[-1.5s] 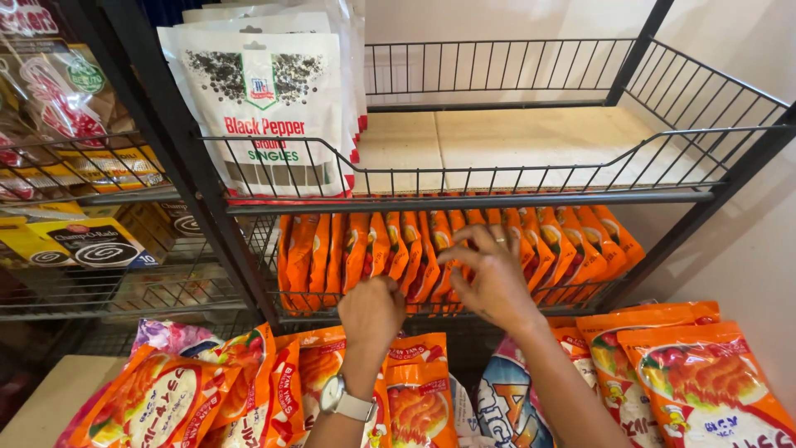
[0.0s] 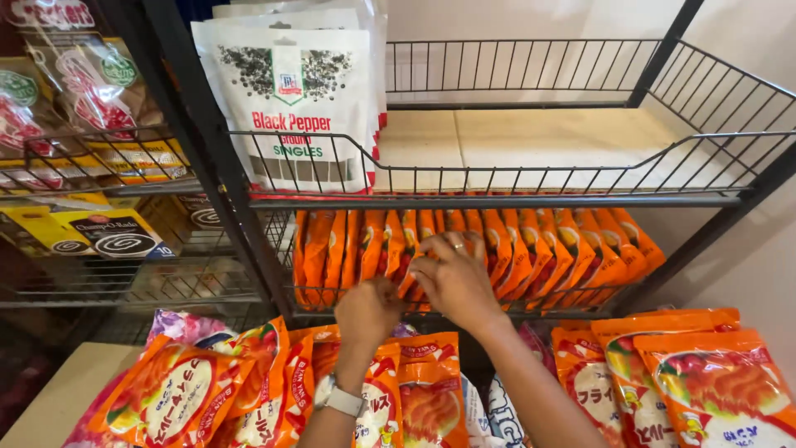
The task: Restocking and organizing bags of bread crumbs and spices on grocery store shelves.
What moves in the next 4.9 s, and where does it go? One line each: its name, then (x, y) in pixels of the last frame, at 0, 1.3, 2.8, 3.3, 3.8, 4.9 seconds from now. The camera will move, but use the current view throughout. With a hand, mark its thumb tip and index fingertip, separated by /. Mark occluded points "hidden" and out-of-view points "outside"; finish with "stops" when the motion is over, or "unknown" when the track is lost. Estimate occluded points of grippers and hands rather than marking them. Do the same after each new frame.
left hand: (395, 298)/(397, 294) (357, 280)/(358, 280) (348, 271)/(347, 270) (325, 291)/(320, 284) (326, 287)/(325, 281) (304, 268)/(303, 261)
right hand: (415, 276)/(414, 269) (373, 257)/(369, 254) (355, 257)/(351, 253) (352, 275)/(350, 268) (329, 274)/(327, 271) (326, 284)/(329, 265)

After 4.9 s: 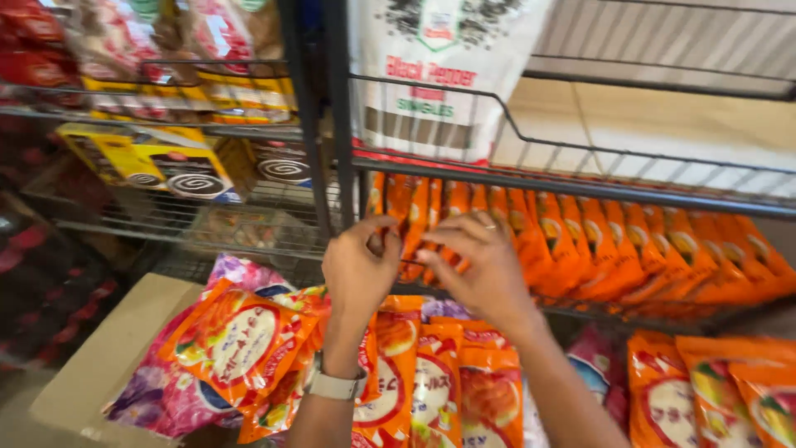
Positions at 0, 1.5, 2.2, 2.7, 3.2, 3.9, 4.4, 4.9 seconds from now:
orange bread crumb bag: (490, 401) (609, 314) (608, 256) (778, 255) outside (741, 248) (716, 243) (732, 241)
left hand: (391, 234)/(390, 226) (580, 346)/(568, 339) (563, 279)/(541, 244) (556, 276)/(548, 238) (536, 275)/(537, 247) (501, 255)/(500, 232) (490, 253)/(491, 231) (493, 370)/(479, 332)
right hand: (421, 255)/(426, 236) (661, 287)/(639, 278) (662, 295)/(659, 242) outside outside outside (746, 285)/(721, 247) (498, 398)/(490, 389)

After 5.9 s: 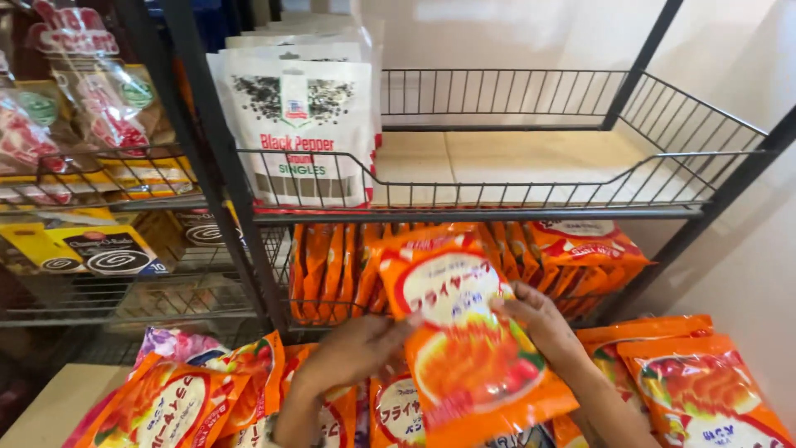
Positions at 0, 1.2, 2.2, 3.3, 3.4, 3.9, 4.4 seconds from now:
orange bread crumb bag: (470, 326) (500, 262) (492, 243) stops
orange bread crumb bag: (400, 408) (400, 408) (400, 408) (398, 437) (405, 419) (407, 396) (435, 375)
left hand: (411, 328)/(390, 366) (361, 260)/(415, 268) (353, 267)/(378, 260) (402, 359)/(397, 332) (404, 351)/(396, 325) (426, 378)/(424, 355) (415, 318)/(400, 287)
right hand: (496, 308)/(499, 309) (556, 275)/(536, 271) (518, 267)/(502, 258) (418, 390)/(421, 388) (444, 373)/(445, 373) (515, 339)/(502, 321) (510, 327)/(493, 327)

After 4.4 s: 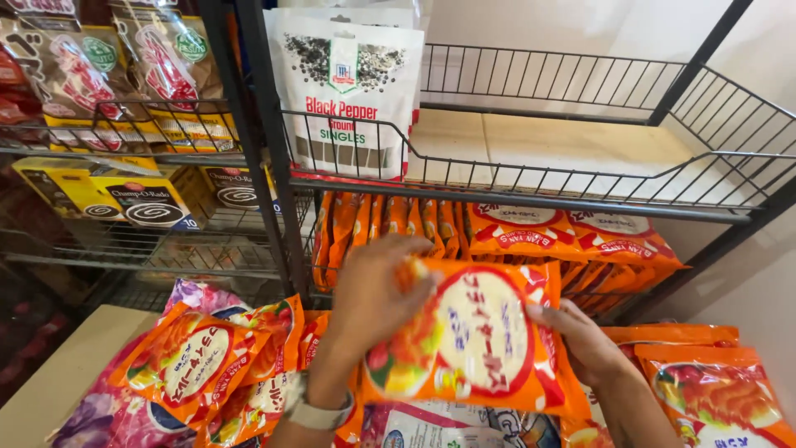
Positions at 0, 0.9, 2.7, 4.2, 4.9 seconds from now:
orange bread crumb bag: (475, 333) (424, 216) (422, 207) stops
orange bread crumb bag: (305, 355) hidden (330, 354) (410, 248) (317, 194)
left hand: (442, 286)/(429, 254) (327, 216)/(325, 209) (376, 247)/(370, 208) (305, 234)/(335, 237) (308, 235)/(321, 239)
right hand: (532, 309)/(514, 307) (426, 233)/(428, 221) (333, 360)/(343, 327) (503, 272)/(486, 266) (356, 208)/(369, 190)

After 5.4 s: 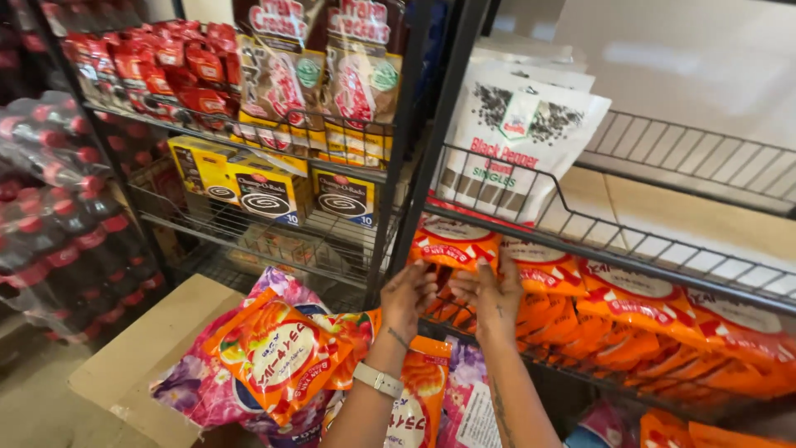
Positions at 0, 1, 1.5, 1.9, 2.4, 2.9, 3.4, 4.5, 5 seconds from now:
orange bread crumb bag: (410, 404) (405, 415) (404, 409) (410, 418) (403, 416) (463, 374) (542, 320) (534, 271) (534, 277)
left hand: (417, 266)/(426, 268) (420, 332)/(405, 330) (438, 350)/(425, 343) (444, 354)/(431, 343) (454, 354)/(443, 344) (454, 300)/(422, 320) (480, 294)/(485, 317) (484, 293)/(486, 264) (431, 314)/(425, 289)
right hand: (483, 265)/(499, 255) (419, 423)/(427, 392) (445, 441)/(450, 438) unknown

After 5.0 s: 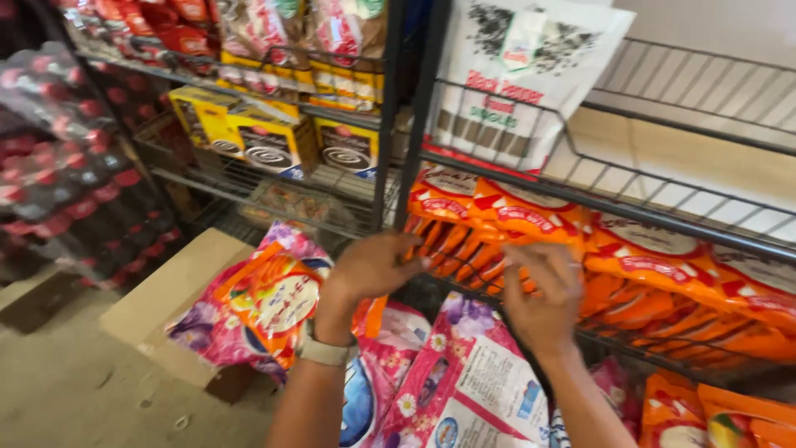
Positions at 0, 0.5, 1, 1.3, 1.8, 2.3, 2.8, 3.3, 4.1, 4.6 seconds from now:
orange bread crumb bag: (367, 314) (361, 322) (434, 335) (609, 348) (727, 348) (624, 383) (630, 371) (652, 362) (657, 374) (645, 367)
left hand: (425, 258)/(420, 233) (391, 280)/(380, 262) (425, 292)/(405, 277) (497, 363)/(518, 343) (592, 383)/(605, 325) (533, 385)/(530, 356) (597, 350)/(577, 284) (630, 387)/(580, 309) (605, 327)/(568, 281) (602, 303)/(564, 268)
right hand: (509, 263)/(503, 251) (373, 335)/(372, 347) (510, 313)/(486, 314) (660, 303)/(620, 296) outside/(780, 331) (566, 402)/(585, 328) (579, 387)/(633, 369) (575, 381)/(620, 332) (592, 403)/(645, 382) (611, 389)/(673, 380)

